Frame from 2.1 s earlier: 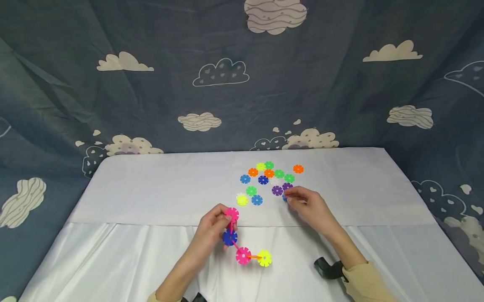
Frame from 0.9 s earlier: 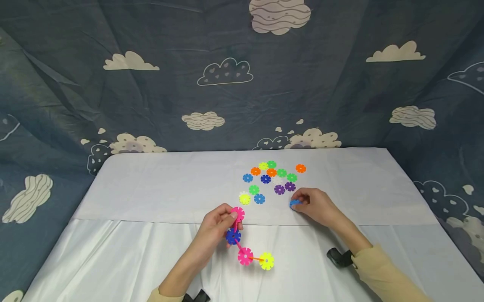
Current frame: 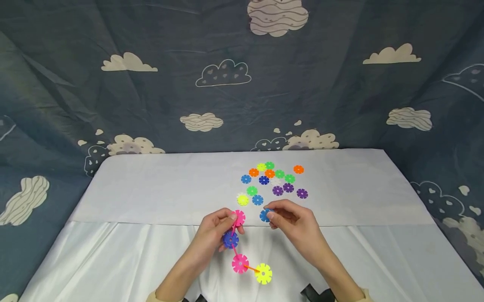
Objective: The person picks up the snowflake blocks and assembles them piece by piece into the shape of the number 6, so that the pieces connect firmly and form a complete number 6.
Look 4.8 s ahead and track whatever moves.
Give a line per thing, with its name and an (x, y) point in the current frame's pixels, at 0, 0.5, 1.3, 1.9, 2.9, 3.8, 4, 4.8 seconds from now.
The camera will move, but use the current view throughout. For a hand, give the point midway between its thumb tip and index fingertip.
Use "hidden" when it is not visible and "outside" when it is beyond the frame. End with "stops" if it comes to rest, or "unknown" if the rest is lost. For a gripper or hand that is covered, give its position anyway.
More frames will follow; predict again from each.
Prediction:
light blue snowflake block: (266, 216) (253, 220) (250, 225) (242, 214) (243, 214) (244, 215) (246, 217) (247, 226)
light blue snowflake block: (258, 200) (258, 200) (258, 200) (258, 200) (257, 205) (267, 212) (264, 215) (258, 224)
left hand: (245, 218) (248, 222) (251, 227) (243, 221) (243, 221) (245, 220) (245, 220) (247, 227)
right hand: (273, 212) (262, 220) (257, 224) (269, 207) (262, 204) (270, 210) (270, 213) (262, 222)

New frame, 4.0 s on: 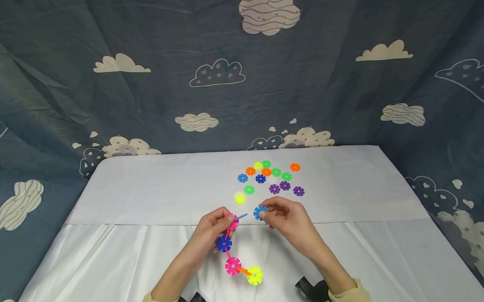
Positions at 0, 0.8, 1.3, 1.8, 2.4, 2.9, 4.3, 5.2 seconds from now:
multicolored snowflake block chain: (224, 243) (222, 246) (228, 246) (226, 253) (225, 252) (225, 250) (227, 261) (226, 263)
light blue snowflake block: (243, 216) (244, 225) (244, 223) (234, 223) (223, 224) (221, 220) (227, 226) (225, 229)
light blue snowflake block: (260, 213) (254, 222) (253, 219) (241, 221) (227, 213) (224, 210) (232, 217) (233, 220)
yellow snowflake block: (240, 199) (240, 199) (240, 199) (240, 199) (240, 198) (246, 206) (243, 213) (242, 218)
left hand: (242, 219) (243, 226) (246, 224) (249, 222) (235, 215) (233, 213) (240, 217) (240, 219)
right hand: (266, 211) (258, 220) (258, 215) (254, 215) (247, 197) (251, 203) (251, 214) (247, 221)

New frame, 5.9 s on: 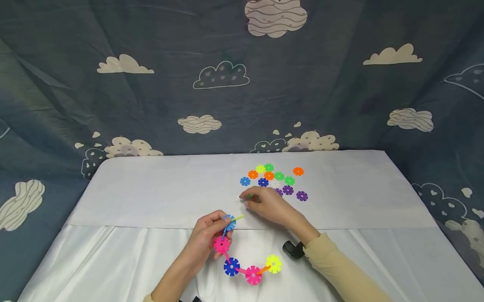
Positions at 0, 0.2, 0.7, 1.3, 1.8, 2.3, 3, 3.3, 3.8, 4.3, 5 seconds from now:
multicolored snowflake block chain: (231, 267) (230, 265) (227, 262) (224, 260) (224, 261) (225, 262) (227, 273) (227, 274) (227, 272) (237, 280) (239, 281)
light blue snowflake block: (225, 233) (223, 232) (221, 230) (217, 228) (218, 228) (218, 229) (224, 236) (226, 238) (230, 239) (232, 248) (225, 252)
light blue snowflake block: (229, 222) (228, 221) (225, 219) (222, 218) (222, 218) (223, 219) (231, 226) (233, 228) (235, 231) (237, 240) (228, 244)
yellow snowflake block: (238, 218) (237, 216) (233, 214) (230, 212) (231, 213) (232, 215) (240, 221) (243, 225) (245, 229) (244, 230) (234, 235)
white snowflake block: (240, 200) (240, 200) (238, 202) (244, 208) (258, 217) (268, 221) (262, 220) (256, 223) (255, 226) (252, 224) (241, 225)
left hand: (238, 222) (236, 221) (233, 219) (230, 216) (230, 217) (231, 217) (239, 224) (242, 227) (245, 230) (252, 226) (247, 228)
right hand: (250, 201) (248, 199) (245, 201) (250, 206) (260, 216) (272, 219) (266, 216) (263, 219) (260, 223) stops

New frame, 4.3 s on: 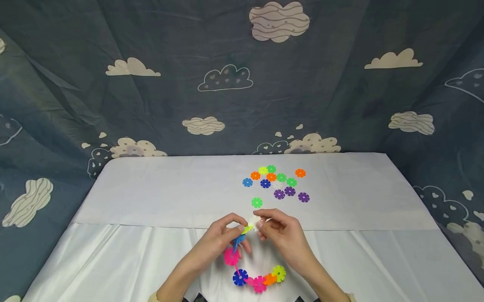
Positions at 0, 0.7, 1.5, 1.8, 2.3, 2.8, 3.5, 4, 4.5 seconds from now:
multicolored snowflake block chain: (240, 278) (242, 279) (239, 277) (238, 277) (238, 276) (239, 272) (239, 282) (240, 287) (243, 288)
light blue snowflake block: (235, 247) (229, 250) (225, 250) (224, 250) (223, 250) (222, 247) (224, 251) (226, 254) (227, 256)
light blue snowflake block: (240, 239) (232, 243) (226, 240) (225, 240) (224, 241) (222, 237) (225, 240) (227, 243) (228, 244)
yellow snowflake block: (247, 229) (237, 234) (232, 231) (231, 231) (230, 230) (225, 226) (230, 228) (234, 231) (233, 232)
white snowflake block: (255, 223) (244, 224) (238, 222) (237, 222) (236, 222) (231, 217) (237, 221) (240, 224) (241, 225)
green snowflake block: (257, 202) (257, 202) (257, 202) (258, 202) (261, 206) (271, 214) (257, 221) (252, 223) (251, 225)
left hand: (255, 225) (250, 228) (244, 222) (243, 221) (242, 221) (237, 218) (244, 219) (248, 223) (247, 225)
right hand: (262, 218) (262, 221) (265, 200) (263, 203) (267, 204) (276, 213) (265, 221) (261, 223) (260, 225)

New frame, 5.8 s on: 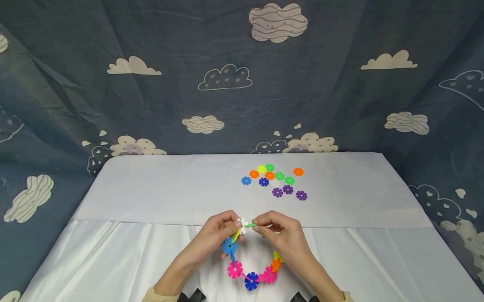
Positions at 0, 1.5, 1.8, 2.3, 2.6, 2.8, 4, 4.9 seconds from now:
multicolored snowflake block chain: (251, 281) (249, 278) (248, 277) (248, 276) (249, 275) (251, 272) (251, 269) (253, 274)
white snowflake block: (242, 226) (236, 226) (235, 225) (235, 225) (235, 223) (234, 221) (240, 224) (242, 228)
green snowflake block: (250, 226) (245, 223) (244, 223) (244, 222) (244, 220) (242, 217) (250, 222) (252, 227)
purple snowflake block: (302, 195) (302, 195) (300, 194) (300, 200) (293, 206) (289, 205) (262, 217) (262, 219)
left hand: (249, 226) (244, 225) (243, 225) (243, 223) (244, 222) (242, 219) (249, 224) (253, 227)
right hand: (260, 225) (308, 191) (307, 193) (304, 201) (297, 206) (296, 204) (269, 215) (268, 219)

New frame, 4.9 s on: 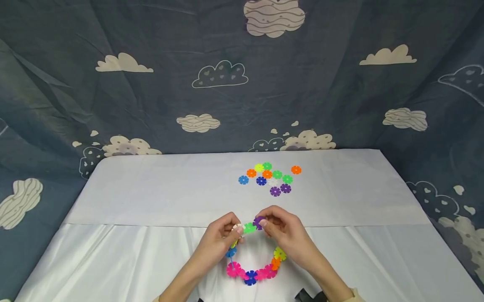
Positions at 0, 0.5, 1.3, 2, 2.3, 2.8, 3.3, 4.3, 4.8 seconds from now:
multicolored snowflake block chain: (251, 277) (259, 278) (262, 279) (266, 277) (267, 277) (266, 275) (266, 275) (260, 279) (260, 284)
light blue snowflake block: (231, 259) (235, 265) (235, 273) (239, 272) (238, 272) (238, 273) (238, 273) (232, 271) (232, 274)
light blue snowflake block: (231, 251) (234, 257) (229, 266) (231, 264) (231, 265) (230, 266) (230, 265) stops
yellow snowflake block: (234, 243) (236, 248) (229, 253) stops
white snowflake block: (239, 230) (236, 236) (232, 244) (229, 242) (228, 243) (225, 244) (225, 243) (224, 238) (227, 240)
green snowflake block: (250, 228) (250, 230) (238, 237) (234, 233) (232, 233) (230, 234) (230, 235) (230, 227) (233, 229)
purple snowflake block: (259, 222) (257, 224) (244, 227) (238, 222) (237, 223) (235, 225) (235, 225) (235, 220) (239, 221)
purple snowflake block: (286, 188) (286, 188) (286, 188) (286, 188) (285, 188) (289, 192) (292, 197) (260, 212) (251, 219)
left hand: (250, 229) (251, 230) (250, 227) (245, 224) (243, 226) (242, 227) (242, 227) (241, 220) (245, 221)
right hand: (265, 220) (264, 222) (266, 214) (296, 189) (292, 186) (292, 193) (297, 196) (268, 212) (258, 220)

